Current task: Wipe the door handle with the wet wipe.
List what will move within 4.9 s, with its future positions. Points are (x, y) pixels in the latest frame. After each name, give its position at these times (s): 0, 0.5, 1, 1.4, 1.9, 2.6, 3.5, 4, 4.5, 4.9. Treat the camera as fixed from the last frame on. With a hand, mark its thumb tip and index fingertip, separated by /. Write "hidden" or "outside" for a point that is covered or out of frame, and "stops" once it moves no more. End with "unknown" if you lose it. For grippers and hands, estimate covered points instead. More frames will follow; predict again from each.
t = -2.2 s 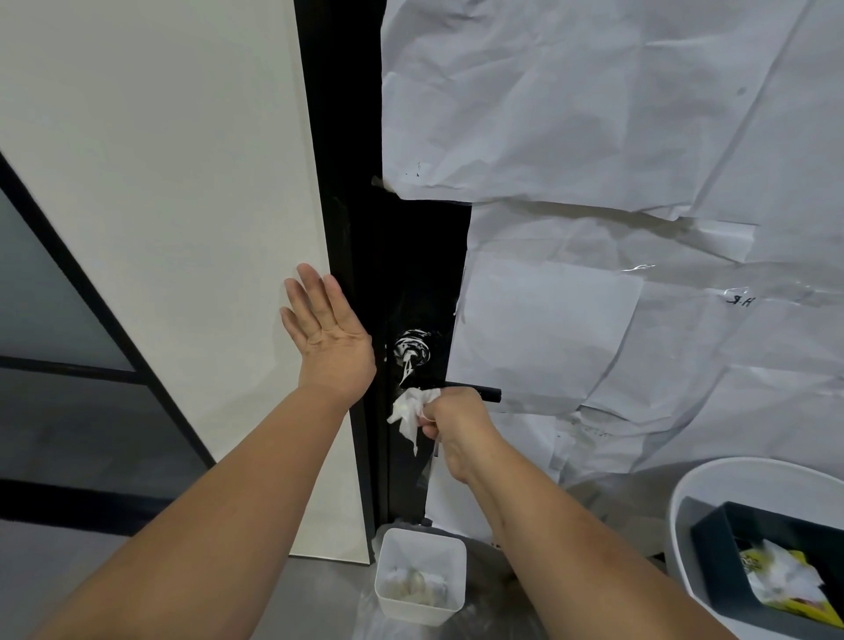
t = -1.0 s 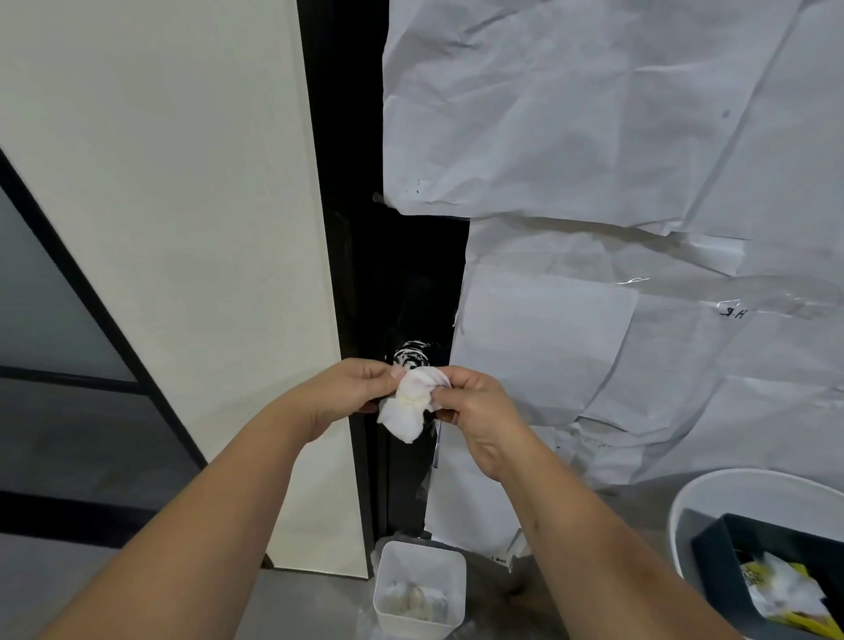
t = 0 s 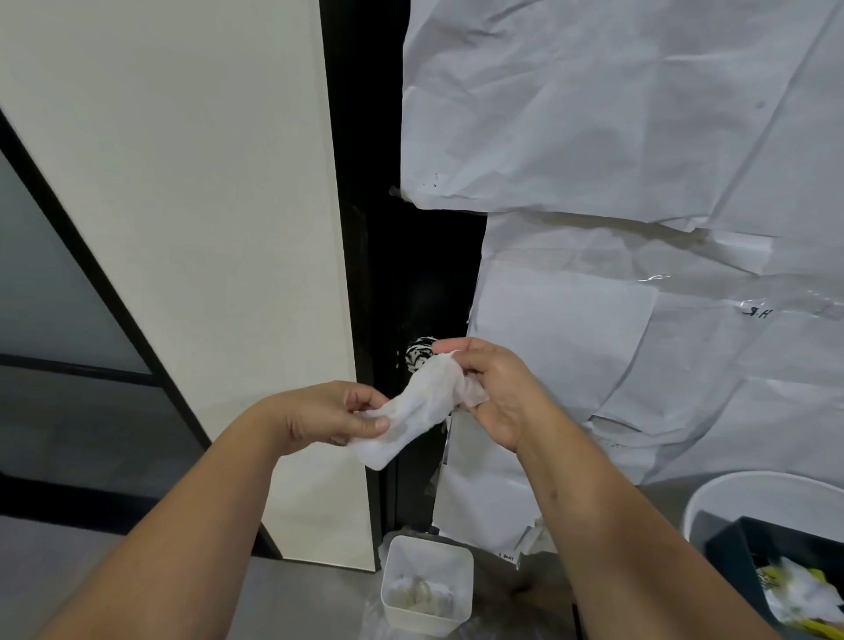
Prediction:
white wet wipe: (417, 406) (445, 415) (425, 396) (396, 393) (402, 391) (423, 422) (435, 393) (435, 387) (433, 379) (423, 382)
left hand: (392, 428)/(394, 423) (383, 374)/(385, 380) (403, 374)/(408, 379) (398, 349)/(406, 356) (406, 362)/(402, 351) (405, 418)/(408, 410) (418, 367)/(409, 370) (420, 368)/(409, 362) (415, 358)/(414, 368) (422, 370)/(426, 376)
right hand: (455, 363)/(433, 352) (457, 354)/(437, 349) (453, 350)/(439, 336) (417, 392)/(415, 380) (426, 380)/(422, 380) (423, 376)/(416, 380) (482, 412)/(470, 399) (480, 418)/(466, 393) (484, 424)/(467, 391) (483, 425)/(467, 392)

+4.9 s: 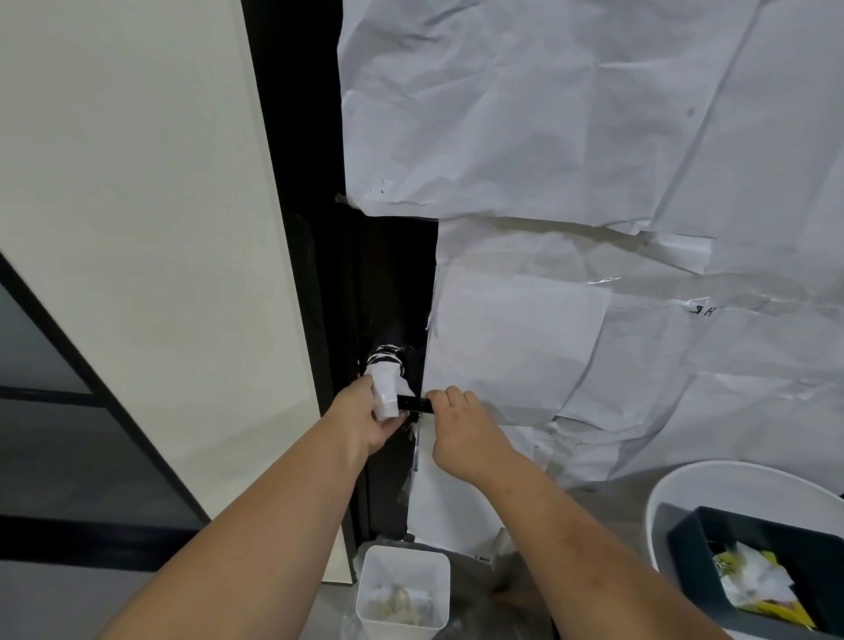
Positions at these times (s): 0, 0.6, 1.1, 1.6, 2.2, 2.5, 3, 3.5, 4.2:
left hand: (384, 379)/(389, 384) (361, 384)/(366, 380) (390, 368)/(377, 372) (372, 369)/(369, 382) (375, 367)/(372, 381) (382, 369)/(376, 380) (387, 365)/(375, 370) (371, 380)/(369, 387) (380, 378)/(371, 387)

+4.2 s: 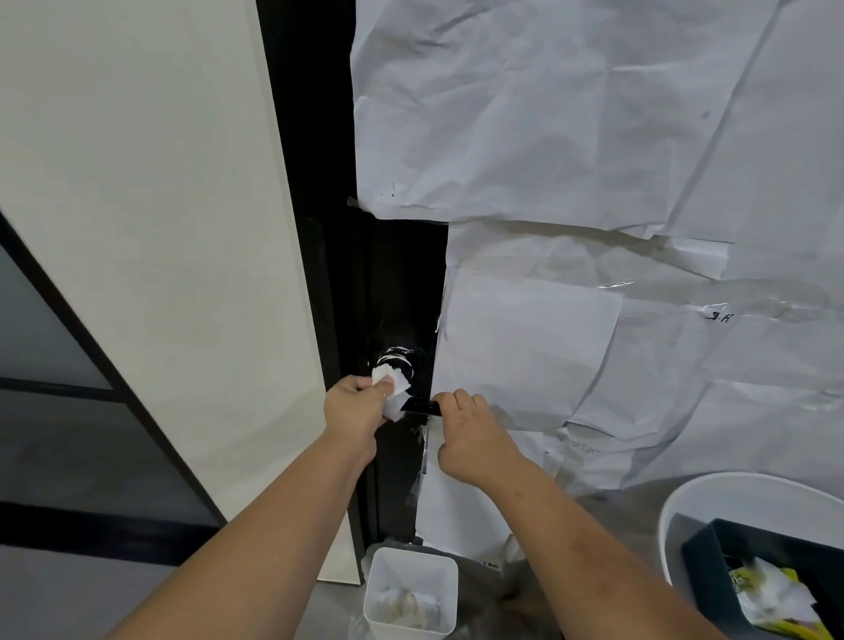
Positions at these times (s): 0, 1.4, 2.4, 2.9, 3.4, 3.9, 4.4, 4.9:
white wet wipe: (393, 391) (377, 396) (376, 378) (381, 380) (384, 346) (385, 348) (395, 341) (378, 321)
left hand: (389, 380)/(380, 388) (359, 421)/(365, 420) (360, 368)/(368, 354) (364, 361)/(371, 355) (346, 338)/(309, 297) stops
right hand: (452, 441)/(437, 402) (455, 444)/(436, 397) (443, 407)/(439, 400) (401, 370)/(399, 364) (396, 387)/(386, 363) (392, 386)/(385, 364) (393, 385)/(393, 349) (383, 377)/(374, 334)

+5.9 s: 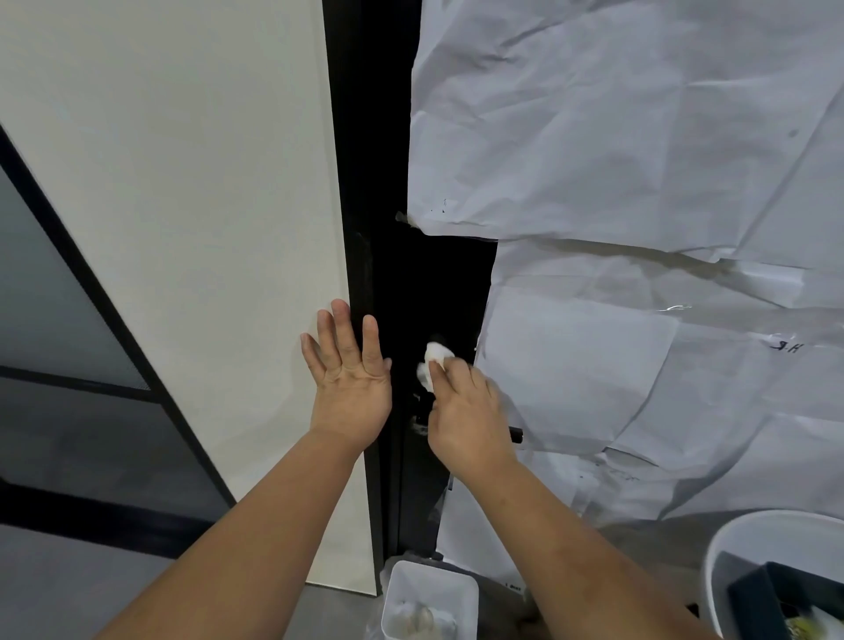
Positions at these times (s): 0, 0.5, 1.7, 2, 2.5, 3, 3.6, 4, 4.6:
white wet wipe: (434, 360) (421, 365) (412, 365) (417, 366) (417, 366) (410, 355) (422, 364) (436, 368) (414, 364)
right hand: (439, 408)/(436, 365) (421, 407)/(422, 378) (414, 403)/(406, 385) (414, 407)/(408, 392) (412, 406)/(407, 392) (415, 400)/(410, 372) (415, 404)/(419, 377) (423, 402)/(435, 379) (403, 409)/(409, 382)

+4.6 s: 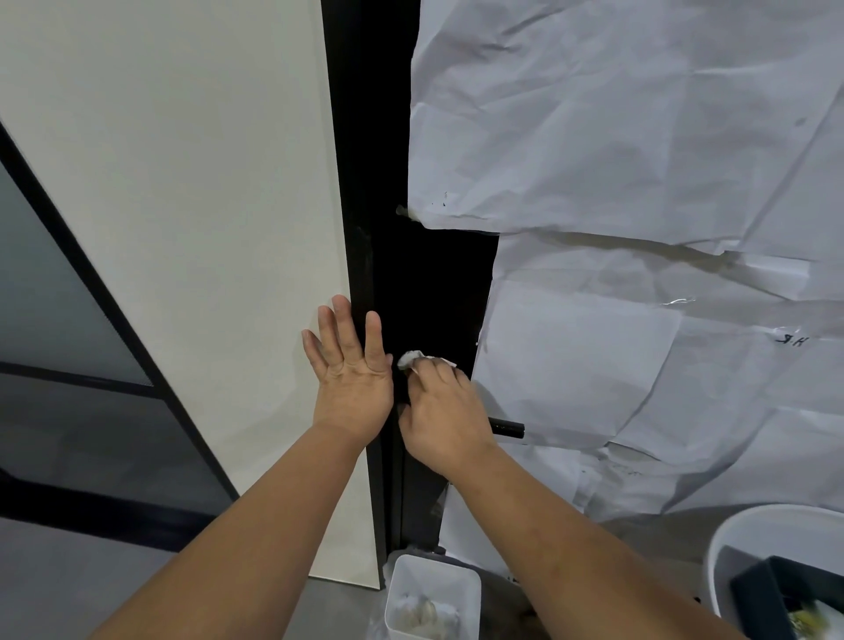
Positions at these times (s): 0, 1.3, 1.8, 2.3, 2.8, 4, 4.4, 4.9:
white wet wipe: (415, 359) (425, 356) (431, 359) (462, 390) (428, 392) (395, 455) (411, 394) (438, 408)
left hand: (383, 353)/(354, 305) (383, 353)/(353, 305) (383, 353)/(357, 308) (381, 360)/(376, 336) (424, 374)/(426, 390) (386, 430)/(388, 427) (407, 391)/(402, 376) (423, 411)/(422, 398)
right hand: (404, 404)/(410, 378) (415, 394)/(424, 369) (418, 399)/(429, 365) (480, 395)/(473, 378) (446, 385)/(449, 364) (471, 415)/(470, 417) (474, 421)/(475, 426) (475, 419)/(475, 424)

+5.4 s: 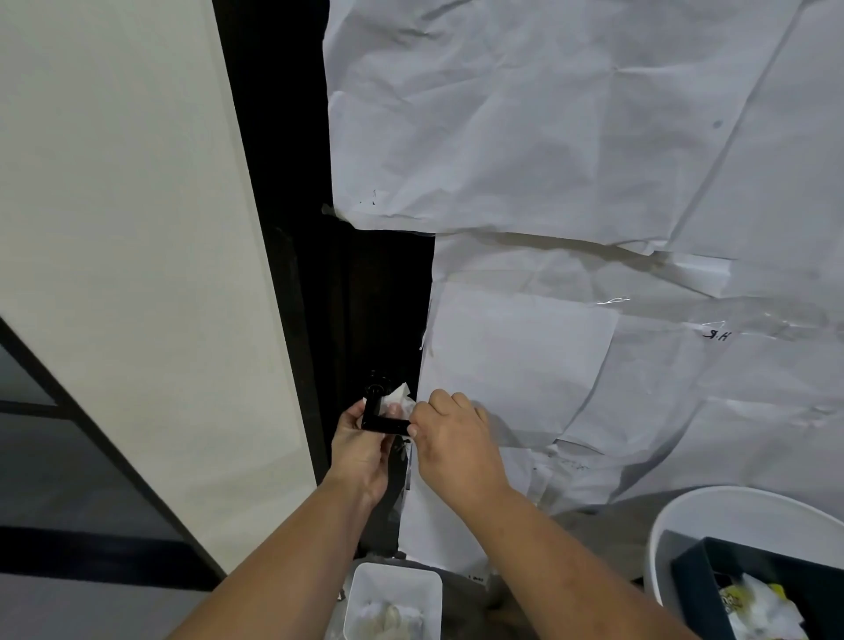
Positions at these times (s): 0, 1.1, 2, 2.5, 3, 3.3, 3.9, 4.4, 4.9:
white wet wipe: (396, 401) (355, 403) (360, 415) (391, 410) (402, 408) (399, 401) (358, 412) (353, 402) (358, 382)
left hand: (396, 411)/(375, 398) (365, 403)/(356, 394) (360, 425)/(356, 410) (382, 412)/(385, 409) (397, 411)/(394, 402) (390, 402)/(390, 400) (370, 419)/(363, 409) (361, 407)/(354, 396) (356, 384)/(354, 371)

